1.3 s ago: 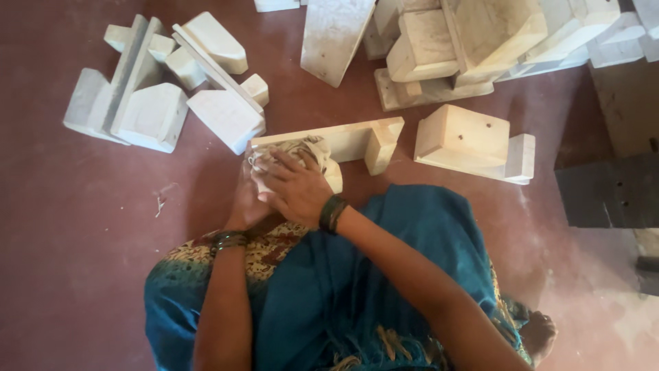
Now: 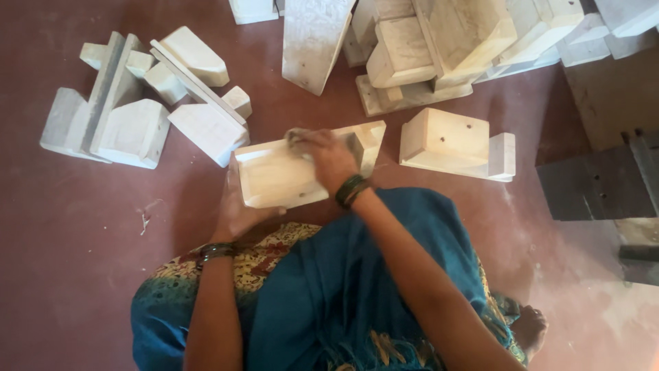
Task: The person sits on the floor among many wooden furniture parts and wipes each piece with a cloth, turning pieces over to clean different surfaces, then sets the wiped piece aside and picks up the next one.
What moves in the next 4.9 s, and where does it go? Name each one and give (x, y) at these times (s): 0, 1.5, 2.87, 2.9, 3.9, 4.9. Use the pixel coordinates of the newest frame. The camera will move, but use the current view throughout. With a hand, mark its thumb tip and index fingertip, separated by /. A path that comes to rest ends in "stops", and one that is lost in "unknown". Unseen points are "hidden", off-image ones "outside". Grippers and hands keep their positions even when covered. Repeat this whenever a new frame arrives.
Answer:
crumpled beige cloth: (300, 140) (330, 143) (384, 119) (383, 119) (382, 141) (344, 175)
left hand: (285, 212)/(244, 151) (296, 212)/(249, 149) (288, 207)/(238, 145) (287, 207)/(237, 145) (277, 200)/(232, 145) (282, 200)/(235, 143)
right hand: (316, 155)/(295, 148) (329, 152)/(312, 132) (390, 140)/(392, 119) (388, 142)/(390, 122) (378, 150)/(371, 143) (343, 175)/(346, 172)

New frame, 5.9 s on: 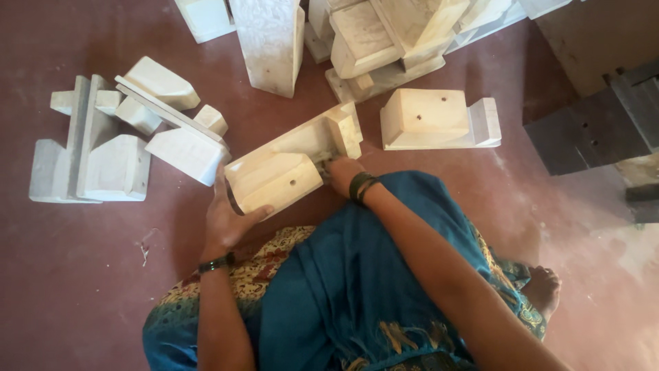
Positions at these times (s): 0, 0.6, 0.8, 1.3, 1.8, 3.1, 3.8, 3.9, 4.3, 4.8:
pale wooden bracket with two blocks: (290, 165) (290, 164) (290, 165) (290, 170) (291, 164) (287, 194) (316, 180) (318, 170) (282, 174) (279, 165)
crumpled beige cloth: (324, 167) (317, 142) (335, 182) (346, 104) (355, 102) (331, 139) (293, 134) (319, 122) (330, 113) (327, 111)
left hand: (271, 209)/(216, 162) (270, 209)/(218, 164) (270, 210)/(217, 163) (272, 210)/(218, 162) (275, 209)/(204, 159) (297, 210)/(285, 191) (336, 191)/(288, 156) (329, 190)/(277, 153) (317, 180)/(265, 147) (321, 183)/(251, 167)
right hand: (324, 174)/(326, 170) (321, 171)/(321, 164) (335, 169)/(338, 163) (348, 128)/(354, 117) (341, 140)/(361, 120) (355, 148)/(360, 145) (315, 128)/(300, 109) (330, 112)/(316, 94) (250, 188)/(266, 141) (252, 180)/(262, 121)

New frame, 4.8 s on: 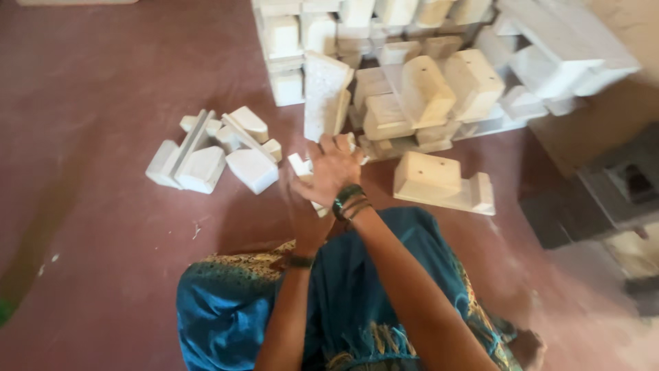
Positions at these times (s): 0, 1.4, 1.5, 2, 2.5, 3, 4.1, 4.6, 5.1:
pale wooden bracket with two blocks: (311, 177) (327, 182) (326, 184) (303, 172) (316, 172) (331, 176) (325, 182) (314, 189) (319, 174)
crumpled beige cloth: (350, 144) (362, 132) (359, 133) (339, 148) hidden hidden (359, 167) (350, 181) (356, 156)
left hand: (338, 203)/(292, 176) (406, 333)/(414, 305) (386, 323)/(389, 294) (325, 213)/(296, 176) (339, 205)/(299, 168) (359, 209)/(302, 159) (305, 208)/(292, 170) (303, 201)/(285, 170) (325, 194)/(294, 167)
right hand: (291, 178)/(307, 144) (306, 157)/(329, 132) (300, 147)/(325, 135) (285, 141)/(298, 142) (298, 130)/(308, 133) (316, 135)/(324, 138) (359, 157)/(343, 161) (356, 161)/(341, 169) (355, 169)/(354, 148)

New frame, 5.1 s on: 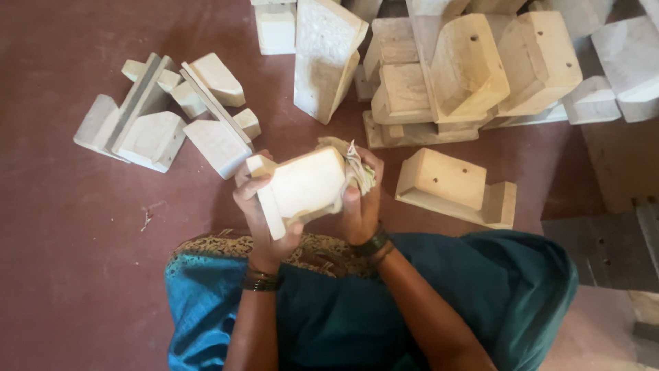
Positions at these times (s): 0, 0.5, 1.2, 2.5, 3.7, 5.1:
pale wooden bracket with two blocks: (299, 189) (290, 163) (298, 165) (337, 210) (341, 200) (337, 218)
crumpled beige cloth: (353, 167) (330, 174) (312, 144) hidden hidden hidden
left hand: (303, 221)/(264, 173) (312, 196)/(254, 162) (274, 175)/(279, 139) (341, 210)/(325, 201) (357, 258)/(360, 251) (373, 251)/(326, 197)
right hand: (348, 191)/(353, 150) (335, 171)/(340, 150) (316, 127)/(314, 112) (346, 187)/(352, 179) (337, 167)/(347, 164) (317, 197)/(319, 192)

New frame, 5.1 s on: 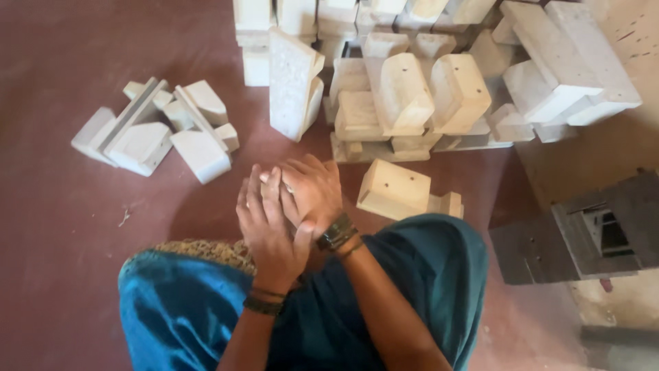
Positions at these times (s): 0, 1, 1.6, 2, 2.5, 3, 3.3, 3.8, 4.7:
pale wooden bracket with two blocks: (288, 194) (259, 185) (281, 182) (298, 196) (290, 186) (241, 188) (250, 200) (285, 203) (284, 203)
crumpled beige cloth: hidden (306, 180) (308, 188) (319, 171) (313, 182) (294, 186) (304, 185) (313, 164) (317, 191)
left hand: (313, 213)/(277, 169) (264, 189)/(227, 144) (296, 207)/(264, 122) (306, 231)/(301, 138) (301, 207)/(289, 128) (241, 208)/(207, 143) (232, 210)/(196, 172) (263, 213)/(237, 192) (269, 216)/(237, 184)
right hand: (275, 180)/(278, 178) (318, 171)/(313, 160) (320, 168)/(300, 175) (330, 167)/(326, 143) (310, 177)/(308, 170) (288, 196)/(301, 173) (305, 194)/(310, 175) (318, 175)/(316, 164) (325, 191)/(328, 197)

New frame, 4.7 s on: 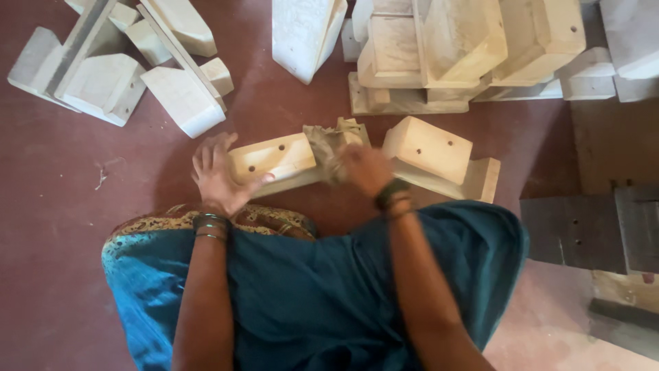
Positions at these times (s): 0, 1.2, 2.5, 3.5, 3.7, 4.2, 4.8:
pale wooden bracket with two blocks: (291, 162) (305, 160) (289, 152) (291, 154) (292, 152) stops
crumpled beige cloth: (329, 147) (323, 184) (341, 155) (265, 192) (282, 186) (313, 169) (310, 161)
left hand: (273, 177)/(234, 137) (280, 185)/(261, 142) (263, 179)/(240, 136) (216, 173)/(233, 130) (219, 172)/(236, 130) (216, 171)/(239, 130) (240, 172)/(254, 137)
right hand: (340, 149)/(342, 154) (328, 184)/(328, 170) (343, 143)/(356, 135) (282, 208)/(273, 196) (304, 186)/(296, 178) (327, 166)/(326, 157) (314, 151)/(311, 173)

